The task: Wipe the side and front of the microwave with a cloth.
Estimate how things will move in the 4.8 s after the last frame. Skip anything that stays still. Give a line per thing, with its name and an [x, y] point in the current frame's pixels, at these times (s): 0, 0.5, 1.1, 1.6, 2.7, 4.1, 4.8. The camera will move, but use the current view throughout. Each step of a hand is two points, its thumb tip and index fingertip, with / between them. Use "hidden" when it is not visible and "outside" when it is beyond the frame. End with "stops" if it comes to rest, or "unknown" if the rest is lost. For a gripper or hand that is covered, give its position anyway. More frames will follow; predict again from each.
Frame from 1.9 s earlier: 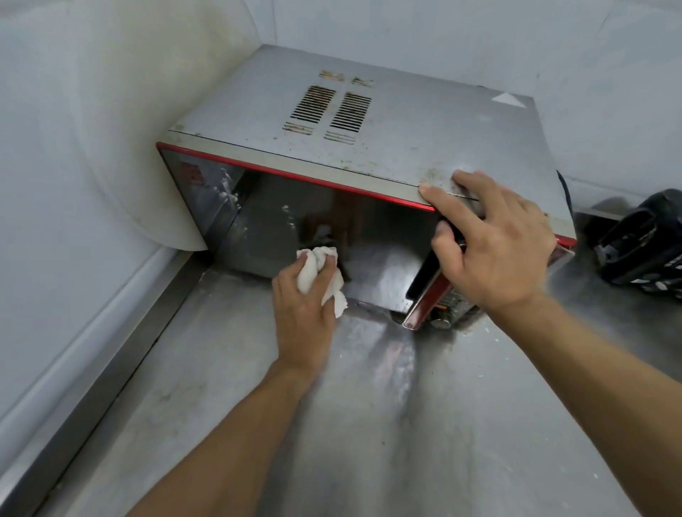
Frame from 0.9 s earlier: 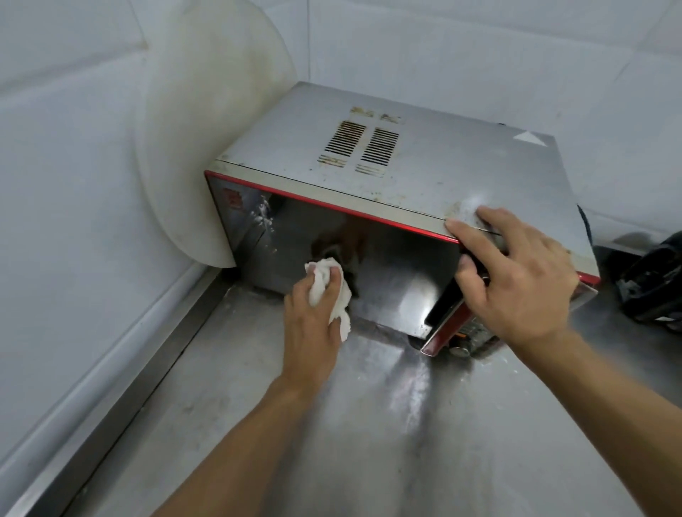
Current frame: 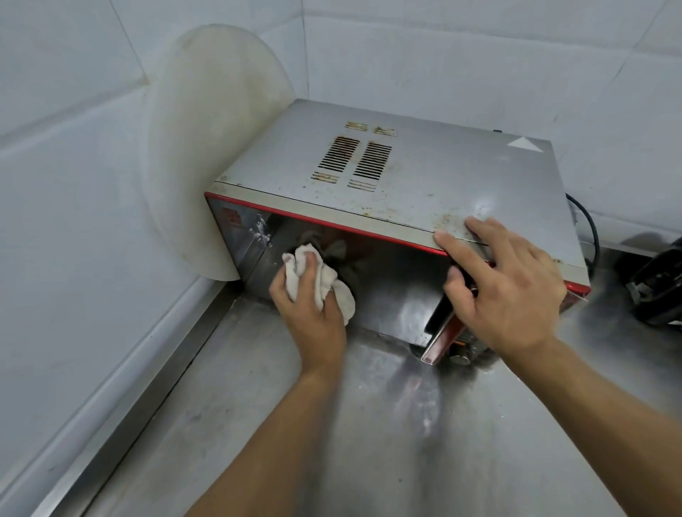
white cloth: [317, 280] [328, 291] [262, 232] [245, 247] [252, 299] [268, 314] [297, 335]
left hand: [328, 285]/[313, 254] [351, 275]/[327, 268] [291, 229]/[275, 215] [272, 246]/[270, 233] [276, 303]/[285, 292] [310, 330]/[317, 328] [345, 364]/[354, 358]
right hand: [458, 258]/[445, 231] [455, 258]/[447, 229] [457, 259]/[448, 231] [325, 241]/[319, 204] [319, 233]/[319, 204] [316, 225]/[314, 203] [315, 221]/[313, 202]

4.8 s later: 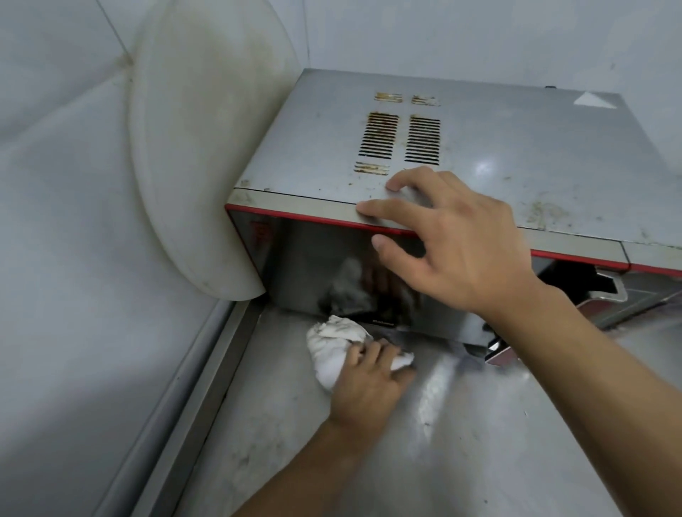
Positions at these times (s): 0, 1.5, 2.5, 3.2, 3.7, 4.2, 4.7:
white cloth: [341, 350] [401, 301] [374, 362] [651, 338] [633, 331] [629, 327] [575, 347]
left hand: [401, 377]/[410, 369] [423, 292]/[431, 288] [411, 291]/[436, 282] [653, 306]/outside [646, 317]/outside [643, 314]/outside [627, 308]/outside
right hand: [378, 230]/[367, 203] [387, 209]/[366, 199] [387, 381]/[377, 346] [643, 349]/outside [620, 339]/[649, 311] [614, 335]/[639, 309] [565, 351]/[591, 333]

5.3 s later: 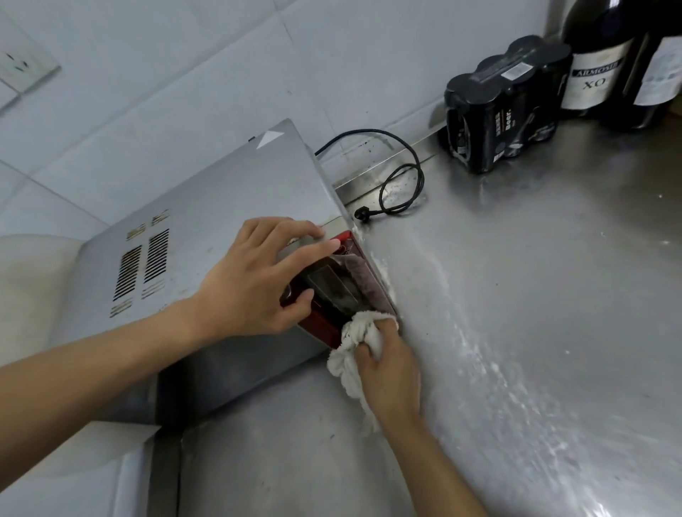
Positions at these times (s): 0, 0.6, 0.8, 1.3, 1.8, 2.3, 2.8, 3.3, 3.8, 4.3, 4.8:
white cloth: [357, 346] [365, 354] [375, 356] [370, 335] [379, 336] [381, 347] [373, 327] [375, 329] [375, 333] [380, 335] [379, 336]
right hand: [359, 347]/[364, 332] [369, 332]/[374, 330] [378, 351]/[381, 342] [367, 346]/[372, 327] [356, 360]/[366, 325] [351, 363]/[358, 329] [374, 339]/[368, 322] [375, 344]/[368, 329] [372, 342]/[368, 327] [376, 341]/[370, 319] [375, 340]/[372, 320]

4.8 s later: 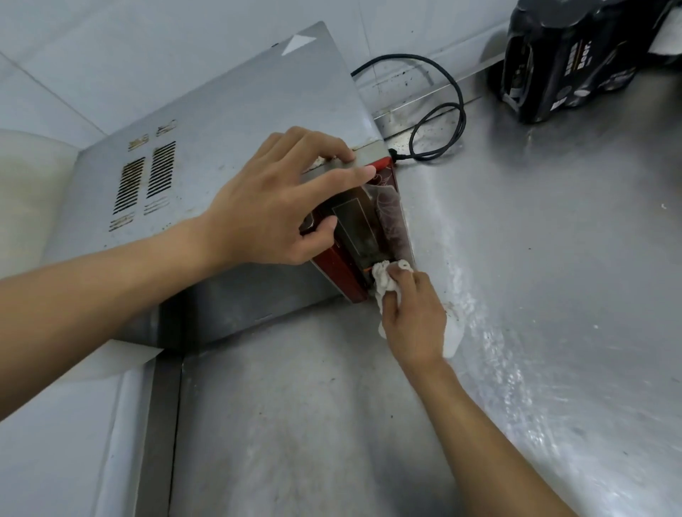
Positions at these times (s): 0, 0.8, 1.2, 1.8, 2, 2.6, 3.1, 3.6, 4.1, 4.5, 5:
white cloth: [395, 288] [395, 301] [393, 302] [398, 296] [401, 313] [397, 308] [395, 301] [396, 301] [395, 306] stops
right hand: [391, 291]/[390, 270] [388, 305]/[394, 291] [384, 302]/[392, 291] [396, 288]/[399, 281] [401, 298]/[402, 293] [403, 306]/[395, 283] [395, 306]/[386, 281] [397, 302]/[386, 280] [400, 304]/[393, 282] stops

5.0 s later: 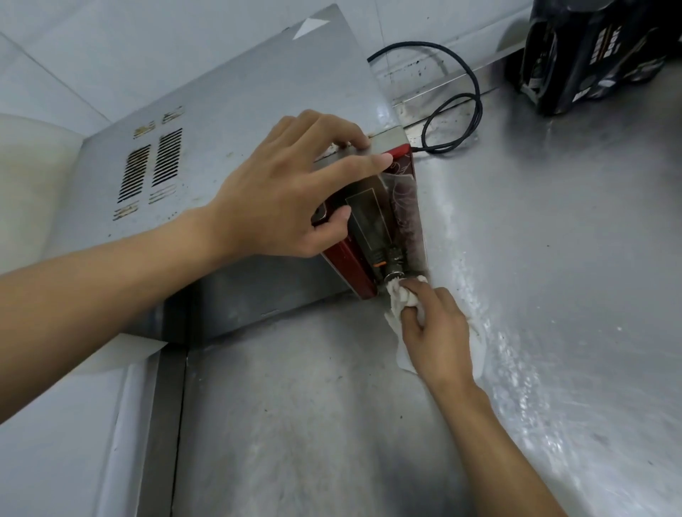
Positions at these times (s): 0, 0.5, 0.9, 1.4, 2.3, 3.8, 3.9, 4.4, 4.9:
white cloth: [408, 306] [411, 284] [409, 283] [359, 309] [376, 303] [406, 305] [403, 290] [404, 289] [405, 295]
right hand: [410, 303]/[401, 282] [410, 286]/[406, 263] [407, 281]/[402, 257] [352, 308]/[345, 282] [372, 281]/[364, 264] [412, 296]/[402, 280] [409, 287]/[400, 265] stops

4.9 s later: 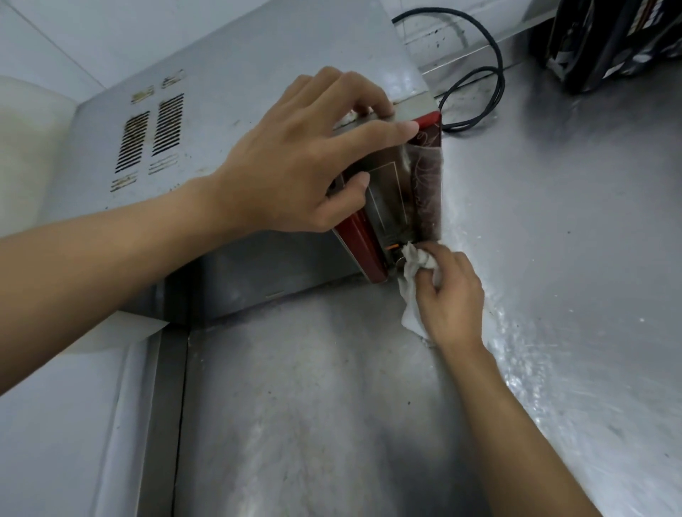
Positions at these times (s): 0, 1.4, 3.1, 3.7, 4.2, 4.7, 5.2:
white cloth: [417, 279] [410, 296] hidden [307, 282] [318, 298] [311, 280] [321, 278]
left hand: [363, 163]/[395, 118] [366, 161]/[396, 119] [232, 209]/[271, 179] [231, 208]/[271, 181] [235, 210]/[271, 179] stops
right hand: [424, 267]/[416, 248] [414, 284]/[407, 264] unknown

